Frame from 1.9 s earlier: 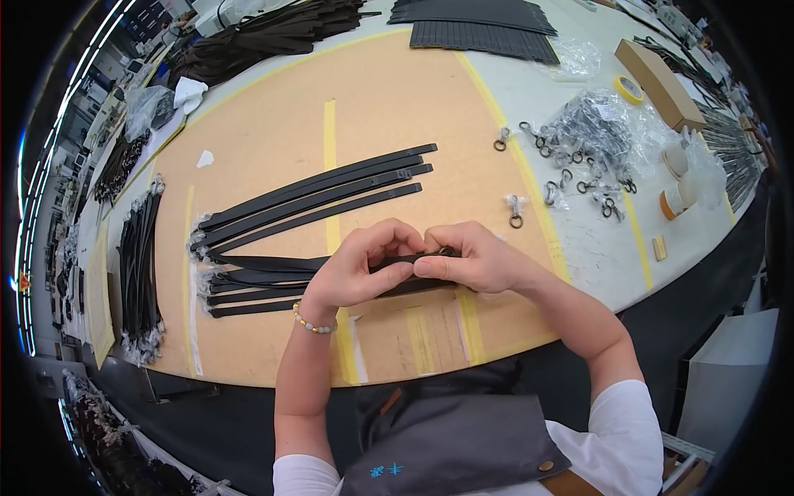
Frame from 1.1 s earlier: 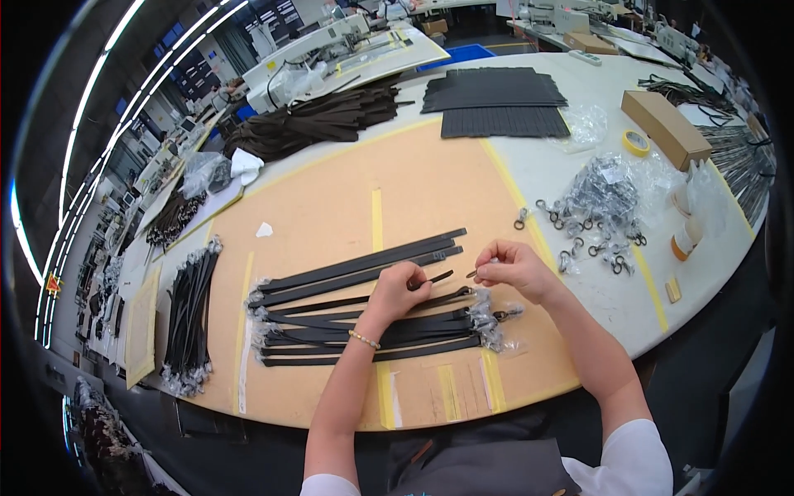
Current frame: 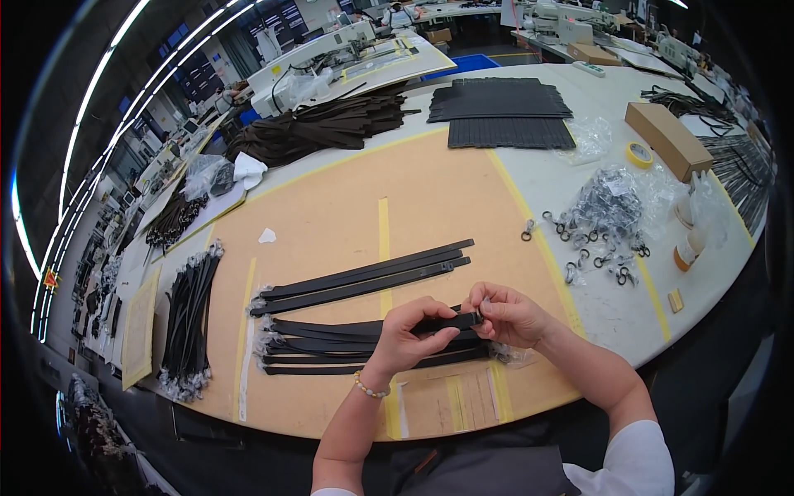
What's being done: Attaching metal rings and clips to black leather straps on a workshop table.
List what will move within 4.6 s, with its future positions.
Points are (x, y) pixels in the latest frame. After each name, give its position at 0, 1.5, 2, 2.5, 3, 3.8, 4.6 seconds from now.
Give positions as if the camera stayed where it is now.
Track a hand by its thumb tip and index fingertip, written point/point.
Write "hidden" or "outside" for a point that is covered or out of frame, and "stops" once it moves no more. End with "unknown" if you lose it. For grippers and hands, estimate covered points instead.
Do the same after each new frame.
metal ring clip: (480, 312) (470, 322) (471, 330) (491, 329) (496, 325) stops
left hand: (455, 331)/(449, 317) (458, 332)/(453, 322) (460, 338)/(455, 324) (462, 346)/(462, 329) (457, 343)/(452, 329) (456, 343)/(457, 319) (465, 339)/(452, 343)
right hand: (487, 303)/(474, 303) (477, 314)/(468, 308) (477, 323)/(465, 315) (463, 340)/(465, 339) (463, 333)/(469, 335) (461, 332)/(469, 337) (465, 332)/(473, 330)

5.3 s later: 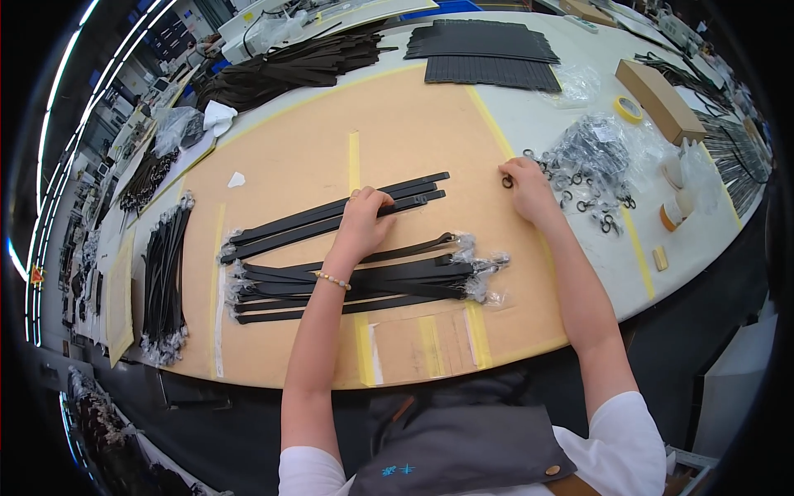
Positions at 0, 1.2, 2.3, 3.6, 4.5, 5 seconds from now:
black leather strap: (329, 224) (341, 263) (342, 273) (344, 276) (361, 267) hidden
black leather strap: hidden (350, 219) (350, 219) (350, 219) (352, 222) (351, 235)
metal ring clip: (509, 179) (444, 238) (459, 256) (451, 257) (485, 261) hidden
metal ring clip: (551, 214) (551, 214) (551, 214) (551, 214) (548, 218) (461, 200)
left hand: (395, 214)/(391, 204) (422, 247)/(422, 231) (437, 270)/(430, 254) (429, 272)/(431, 247) (427, 215)/(422, 206) (425, 216)/(419, 207)
right hand: (514, 180)/(506, 168) (447, 231)/(441, 228) (437, 262)/(442, 263) (433, 258)/(443, 269) (544, 209)/(559, 208) (464, 212)/(466, 203)

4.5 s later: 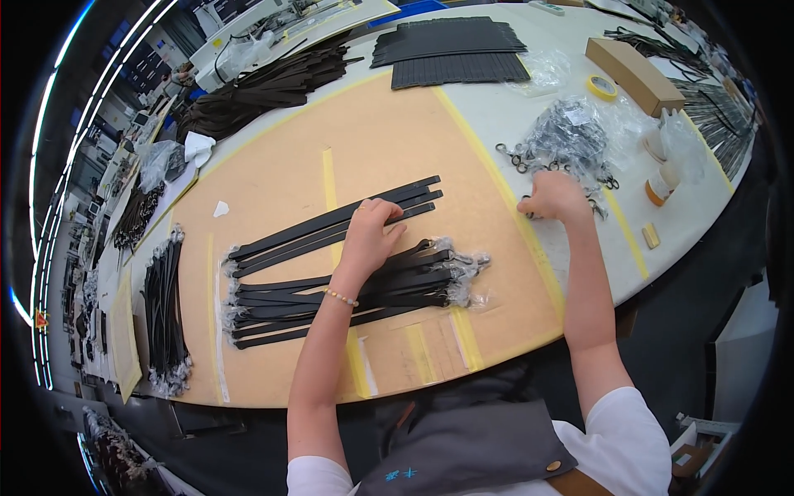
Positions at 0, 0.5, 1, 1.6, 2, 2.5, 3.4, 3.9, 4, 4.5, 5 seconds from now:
black leather strap: (333, 239) (330, 253) (326, 279) (326, 279) (327, 290) (326, 291) (330, 282) (331, 285) (329, 285) (343, 275) hidden
metal ring clip: (530, 211) (435, 205) (417, 243) (434, 261) (435, 264) (435, 265) (437, 271) (427, 269) (435, 258) (470, 256) hidden
metal ring clip: hidden (513, 187) (513, 187) (513, 187) (513, 187) (513, 187) (513, 187) (513, 187) (513, 187) (495, 195) (455, 184)
left hand: (406, 224)/(400, 215) (403, 225)/(396, 217) (407, 254)/(403, 239) (413, 275)/(416, 261) (416, 276)/(408, 261) (415, 277)/(407, 264) (416, 278)/(410, 269) (420, 281)/(411, 272) (418, 275)/(409, 267) (402, 201)/(397, 193) (402, 211)/(396, 207)
right hand: (524, 202)/(540, 199) (440, 217)/(440, 208) (425, 242)/(420, 232) (422, 271)/(420, 265) (419, 265)/(424, 267) (419, 266)/(426, 268) (417, 272)/(428, 281) (412, 274)/(432, 280) (426, 255)/(444, 253) (493, 197)/(499, 190) (454, 178)/(451, 184)

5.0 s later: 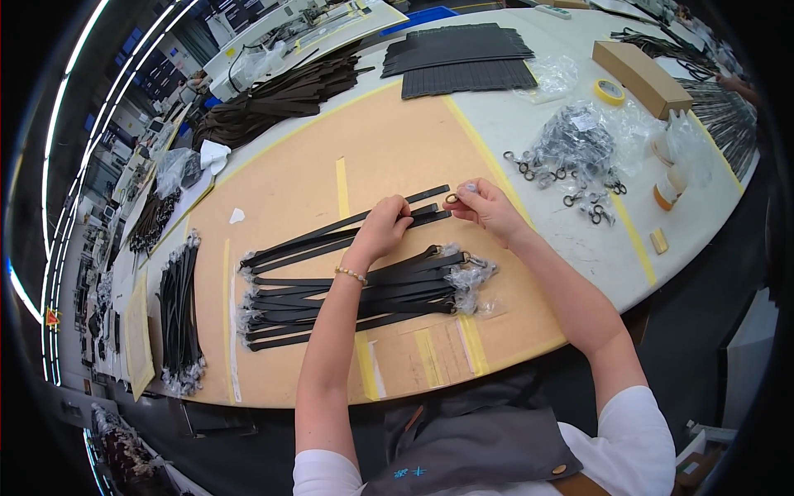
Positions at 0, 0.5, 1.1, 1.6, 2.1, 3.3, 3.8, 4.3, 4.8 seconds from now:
black leather strap: (344, 234) (342, 243) (341, 270) (336, 279) (335, 281) (334, 281) (336, 280) stops
metal ring clip: (460, 193) (443, 209) (451, 202) (442, 222) (439, 237) (431, 265) (452, 268) stops
left hand: (409, 220)/(403, 216) (404, 226)/(403, 223) (402, 242)/(392, 233) (407, 249)/(401, 235) (412, 263)/(405, 250) (416, 278)/(412, 264) (424, 288)/(426, 274) stops
right hand: (459, 187)/(456, 193) (441, 204)/(440, 204) (452, 198)/(447, 195) (445, 215)/(435, 214) (444, 227)/(432, 226) (437, 259)/(429, 254) (430, 283)/(431, 280) (432, 278)/(438, 281) (434, 277)/(436, 280)

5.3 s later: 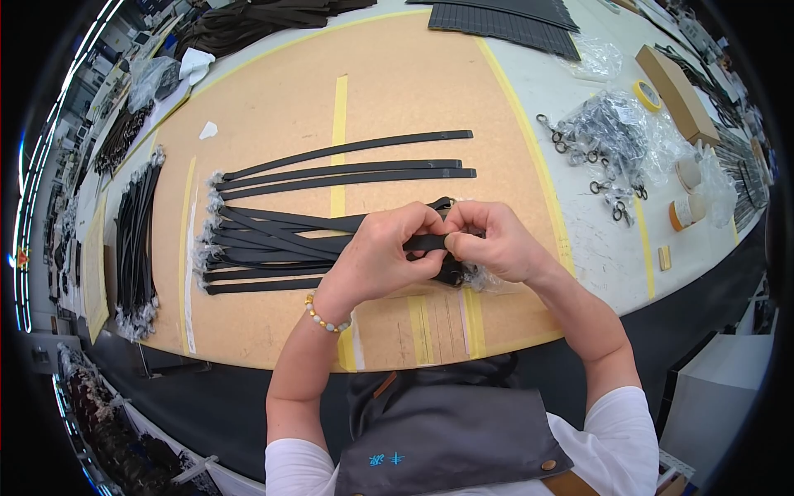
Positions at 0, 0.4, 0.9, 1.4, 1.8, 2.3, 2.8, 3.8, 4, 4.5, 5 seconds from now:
black leather strap: (342, 180) (342, 180) (342, 180) (342, 180) (342, 180) (342, 180) (344, 187) (329, 211) (330, 211) (334, 218) (335, 221)
metal ring clip: (466, 236) (458, 242) (458, 241) (464, 239) (452, 245) (493, 227) (493, 227) hidden hidden hidden hidden
metal ring clip: hidden hidden hidden hidden hidden hidden (518, 160) (487, 178) (468, 188) (454, 211) (469, 221)
left hand: (440, 254)/(434, 236) (438, 256)/(432, 239) (438, 257)/(430, 242) (428, 260)/(419, 240) (435, 260)/(424, 250) (438, 217)/(433, 217) (421, 188)/(413, 176) (420, 204)/(416, 188) (421, 201)/(415, 185) (433, 222)/(431, 205) (443, 237)/(448, 223)
right hand: (451, 242)/(450, 245) (445, 242)/(445, 248) (440, 244)/(458, 261) (451, 258)/(458, 255) (449, 259)/(448, 245) (518, 146)/(515, 145) (524, 167)/(517, 159) (494, 186)/(497, 179) (478, 189)/(468, 182) (465, 211)/(460, 196) (466, 227)/(455, 210)

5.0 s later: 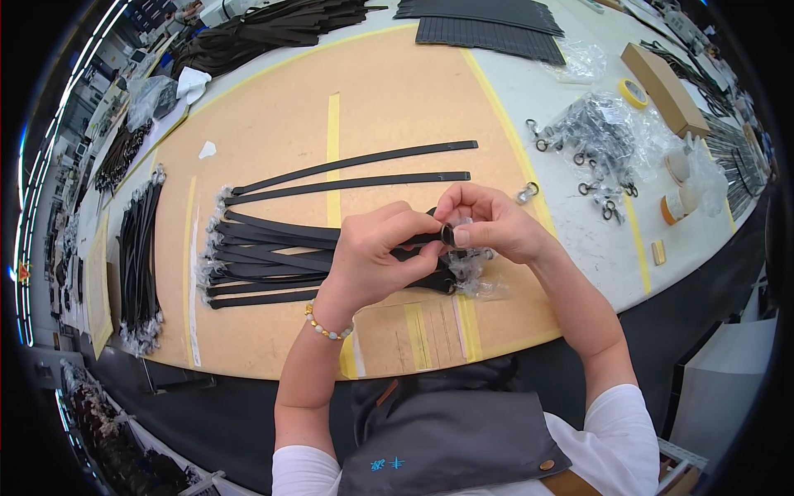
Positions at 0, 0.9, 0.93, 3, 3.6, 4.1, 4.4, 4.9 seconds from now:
black leather strap: (345, 184) (345, 184) (345, 184) (345, 184) (354, 192) (345, 228) (333, 232) (323, 228)
metal ring clip: (527, 193) (527, 193) (527, 193) hidden (486, 178) (474, 201) (450, 221) (455, 231)
left hand: (433, 245)/(437, 231) (436, 248)/(428, 232) (436, 248)/(428, 232) (429, 228)/(417, 228) (425, 181)/(419, 175) (419, 215)/(419, 198) (425, 233)/(425, 214) (430, 248)/(435, 230)
right hand: (454, 234)/(443, 218) (446, 239)/(450, 238) (445, 239)/(450, 239) (501, 176)/(519, 177) (484, 187)/(481, 180) (473, 190)/(464, 194) (458, 213)/(450, 203) (450, 241)/(440, 229)

